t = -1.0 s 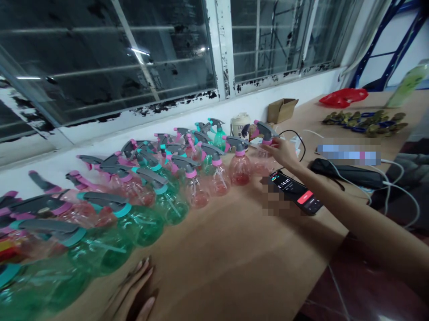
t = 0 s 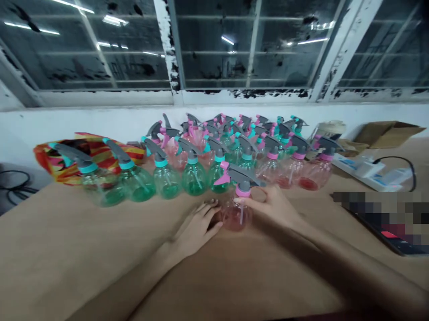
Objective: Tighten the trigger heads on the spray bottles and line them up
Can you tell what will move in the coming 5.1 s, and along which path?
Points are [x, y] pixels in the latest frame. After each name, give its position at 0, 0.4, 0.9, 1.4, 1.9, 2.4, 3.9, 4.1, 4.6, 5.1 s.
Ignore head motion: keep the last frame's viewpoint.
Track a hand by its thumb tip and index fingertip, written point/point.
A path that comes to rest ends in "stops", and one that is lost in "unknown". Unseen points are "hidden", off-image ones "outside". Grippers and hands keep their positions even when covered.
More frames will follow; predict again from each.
right hand: [240, 200]/[237, 194] [238, 200]/[232, 173] unknown

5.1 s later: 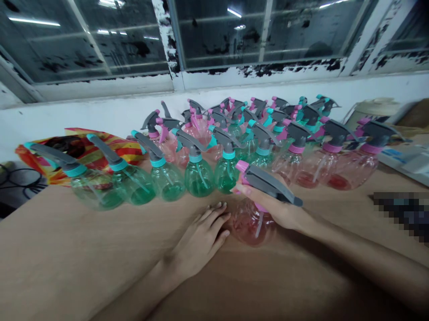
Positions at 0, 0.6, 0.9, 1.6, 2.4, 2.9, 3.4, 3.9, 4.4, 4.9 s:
pink spray bottle with grey trigger head: [257, 213] [256, 214] [256, 214] [256, 215] [257, 215] [257, 215] [259, 217] [258, 217] [270, 216] [394, 240]
left hand: [229, 232]/[232, 218] [228, 232]/[231, 218] [228, 233]/[231, 218] [228, 232]/[231, 217] [228, 234]/[230, 217] [228, 233]/[230, 217] [228, 233]/[230, 216] [228, 233]/[231, 217] [226, 229]/[230, 214] [223, 224]/[227, 208]
right hand: [239, 190]/[239, 191] [240, 192]/[232, 180] [240, 191]/[236, 188] [238, 190]/[233, 188] [240, 191]/[242, 194] [239, 191]/[234, 188] [242, 194]/[242, 196] [239, 205]/[235, 171] [260, 210]/[264, 203] [394, 231]/[384, 219]

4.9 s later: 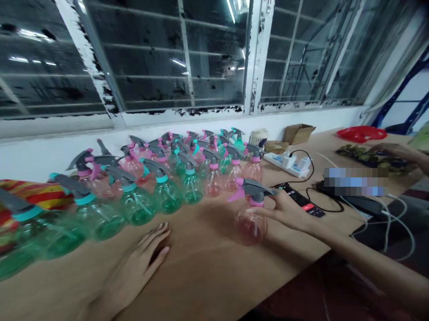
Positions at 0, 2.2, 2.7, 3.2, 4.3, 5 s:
pink spray bottle with grey trigger head: [252, 215] [267, 166] stops
green spray bottle with grey trigger head: [39, 232] [39, 232] outside hidden [184, 239] [184, 226]
left hand: [167, 248]/[172, 231] outside/[79, 291] outside unknown

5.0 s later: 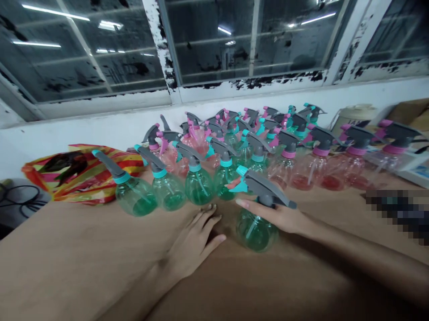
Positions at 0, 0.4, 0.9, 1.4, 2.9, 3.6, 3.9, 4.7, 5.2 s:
green spray bottle with grey trigger head: [259, 219] [259, 218] [260, 217] [260, 216] [266, 217] [272, 216] [270, 219] [266, 222] [267, 221]
right hand: [240, 203]/[231, 186] [237, 204]/[237, 195] [240, 202]/[232, 186] [241, 203]/[229, 189] [243, 202]/[233, 191] [244, 202]/[247, 195] [246, 202]/[243, 192] [244, 204]/[235, 187] unknown

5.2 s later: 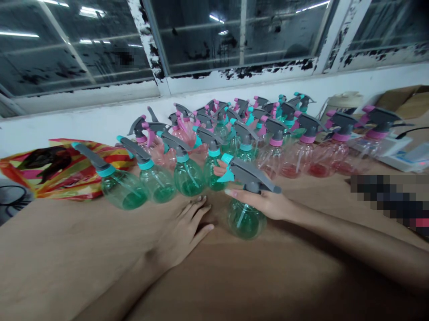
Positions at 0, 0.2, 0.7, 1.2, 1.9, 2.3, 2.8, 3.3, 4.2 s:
green spray bottle with grey trigger head: [248, 206] [248, 206] [248, 206] [248, 207] [248, 208] [249, 208] [249, 209] [248, 210] [185, 236]
left hand: [213, 226]/[210, 207] [212, 226]/[210, 207] [212, 226]/[211, 206] [212, 227]/[210, 207] [212, 226]/[210, 207] [213, 226]/[212, 207] [213, 227]/[211, 208] [213, 226]/[211, 208] [190, 267]/[181, 221]

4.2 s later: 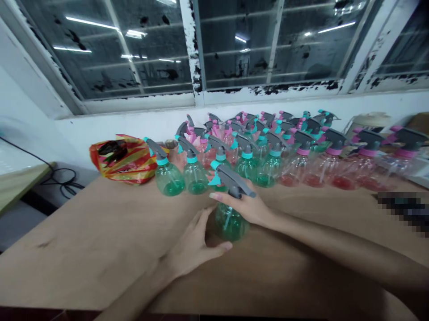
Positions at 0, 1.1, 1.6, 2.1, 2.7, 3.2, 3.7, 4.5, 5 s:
green spray bottle with grey trigger head: [233, 210] [133, 189] hidden hidden [136, 177] stops
green spray bottle with grey trigger head: [167, 173] [167, 173] [167, 178] [162, 187] [197, 232] [281, 230] [284, 209] [283, 204] [280, 202]
left hand: [227, 243]/[218, 206] [139, 197]/[127, 183] unknown

